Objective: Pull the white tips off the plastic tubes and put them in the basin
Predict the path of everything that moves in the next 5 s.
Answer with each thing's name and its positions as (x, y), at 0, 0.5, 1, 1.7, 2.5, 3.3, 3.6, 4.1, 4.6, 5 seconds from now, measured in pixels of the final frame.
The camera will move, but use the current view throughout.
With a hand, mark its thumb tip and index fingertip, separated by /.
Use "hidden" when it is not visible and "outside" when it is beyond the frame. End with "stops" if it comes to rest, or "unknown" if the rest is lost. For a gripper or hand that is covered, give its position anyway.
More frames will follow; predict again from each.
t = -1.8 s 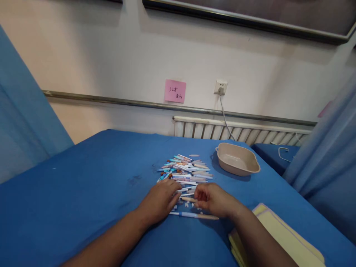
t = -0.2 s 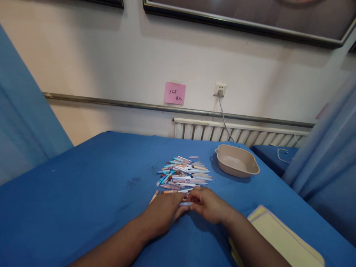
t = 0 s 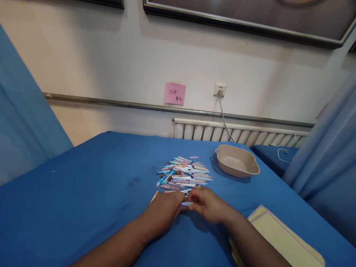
left hand: (187, 209)/(183, 207) (188, 208)/(183, 207) (187, 209)/(184, 204) (185, 204)/(180, 209) (185, 204)/(182, 208) (185, 201)/(178, 208) (186, 201)/(179, 205) (182, 199)/(179, 202) (177, 194)/(178, 199) (182, 202)/(183, 203)
right hand: (189, 208)/(189, 206) (189, 208)/(189, 205) (191, 205)/(190, 203) (191, 205)/(190, 203) (189, 205)/(189, 204) (190, 203)/(189, 204) (189, 198)/(191, 207) (191, 199)/(193, 202) (202, 198)/(202, 198) (192, 206)/(191, 200)

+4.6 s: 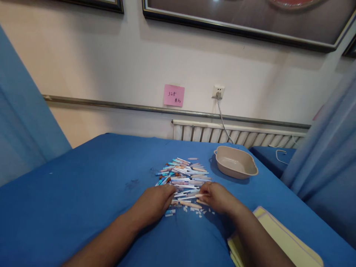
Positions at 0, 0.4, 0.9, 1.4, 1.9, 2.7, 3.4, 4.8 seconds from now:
beige plastic basin: (236, 162) (236, 162) (236, 162) (236, 162) (238, 165) (244, 171) (240, 177) (240, 177)
peach pen barrel: hidden hidden (204, 222) (204, 222) (201, 211) (200, 214) (196, 218) (196, 218)
left hand: (176, 196)/(176, 200) (181, 203)/(182, 204) (175, 195)/(175, 197) (199, 230)/(203, 217) (194, 226)/(201, 225) (191, 218)/(200, 216) (166, 186)/(170, 183) (170, 213)/(169, 214)
right hand: (201, 199)/(201, 200) (191, 207)/(190, 201) (205, 195)/(205, 198) (203, 185)/(199, 183) (235, 176)/(233, 178) (233, 184)/(229, 183) (198, 212)/(196, 212) (197, 206)/(198, 206)

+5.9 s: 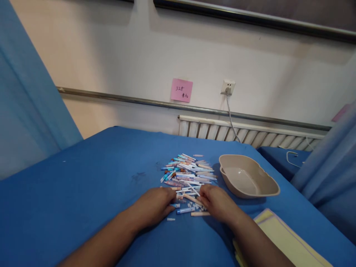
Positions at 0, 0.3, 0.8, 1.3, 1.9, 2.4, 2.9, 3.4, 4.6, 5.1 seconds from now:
left hand: (174, 207)/(173, 207) (173, 208)/(172, 207) (173, 208)/(172, 208) (174, 207)/(172, 207) (176, 202)/(173, 207) (177, 202)/(174, 206) (174, 146)/(178, 176) (154, 129)/(161, 153) (184, 156)/(179, 169) (173, 200)/(173, 204)
right hand: (200, 197)/(202, 200) (200, 193)/(202, 198) (198, 194)/(201, 198) (198, 197)/(201, 200) (199, 197)/(200, 200) (199, 196)/(201, 199) (335, 142)/(264, 160) (259, 137)/(239, 155) (221, 143)/(216, 160) (196, 203)/(193, 205)

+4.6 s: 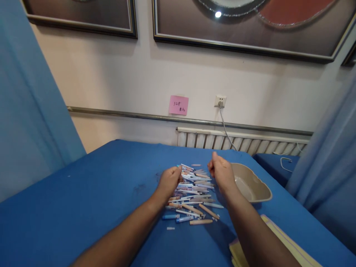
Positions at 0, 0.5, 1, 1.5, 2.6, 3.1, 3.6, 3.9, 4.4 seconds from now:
left hand: (182, 167)/(179, 179) (174, 209)/(174, 213) (175, 210)/(175, 214) (175, 207)/(174, 211) (194, 212)/(193, 216) (194, 212)/(190, 216) (188, 200)/(186, 203) (190, 202)/(186, 201) (190, 204)/(186, 202)
right hand: (214, 153)/(211, 168) (195, 212)/(193, 214) (197, 215)/(195, 214) (199, 189)/(200, 195) (198, 187)/(202, 196) (198, 186)/(201, 195) (203, 181)/(202, 186) (202, 183)/(202, 187) (200, 185)/(200, 190)

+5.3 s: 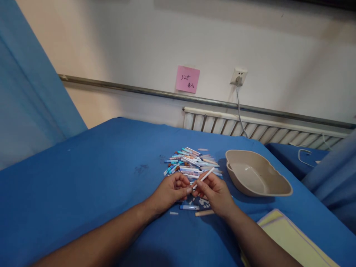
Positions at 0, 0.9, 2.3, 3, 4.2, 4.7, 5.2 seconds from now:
thin white pen refill: (204, 178) (209, 174) (217, 166) (219, 168) (215, 169) (205, 179) (201, 182)
peach pen barrel: (205, 213) (205, 213) (189, 182) (187, 178) (191, 184) (191, 195) (189, 198)
left hand: (195, 189)/(188, 185) (180, 200)/(180, 203) (193, 183)/(189, 170) (190, 178)/(182, 177) (193, 182)/(188, 184) (195, 188)/(195, 194) (196, 190)/(194, 196)
right hand: (197, 182)/(198, 183) (204, 175)/(204, 178) (213, 166)/(212, 170) (213, 168)/(212, 171) (210, 171)/(209, 173) (215, 168)/(209, 169) (204, 174)/(202, 178)

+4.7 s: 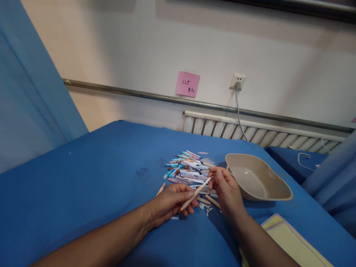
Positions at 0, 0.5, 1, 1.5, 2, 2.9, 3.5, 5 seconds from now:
thin white pen refill: (206, 182) (201, 186) (202, 186) (199, 183) (196, 180) (186, 165) (193, 172) (204, 182)
peach pen barrel: (191, 199) (189, 202) (189, 203) (188, 197) (187, 194) (178, 181) (182, 187) (192, 190)
light blue pen tube: (190, 206) (190, 206) (190, 206) (190, 206) (190, 206) (190, 205) (206, 178) (210, 179)
left hand: (195, 192)/(195, 198) (196, 194)/(194, 200) (196, 195)/(197, 199) (193, 194)/(194, 193) (191, 190)/(192, 190) (182, 177)/(182, 175) (188, 183)/(188, 185) (194, 190)/(191, 193)
right hand: (215, 172)/(210, 172) (205, 178)/(203, 182) (206, 177)/(204, 182) (211, 185)/(214, 191) (216, 202)/(215, 199) (201, 203)/(199, 203) (204, 187)/(202, 173) (208, 181)/(212, 168)

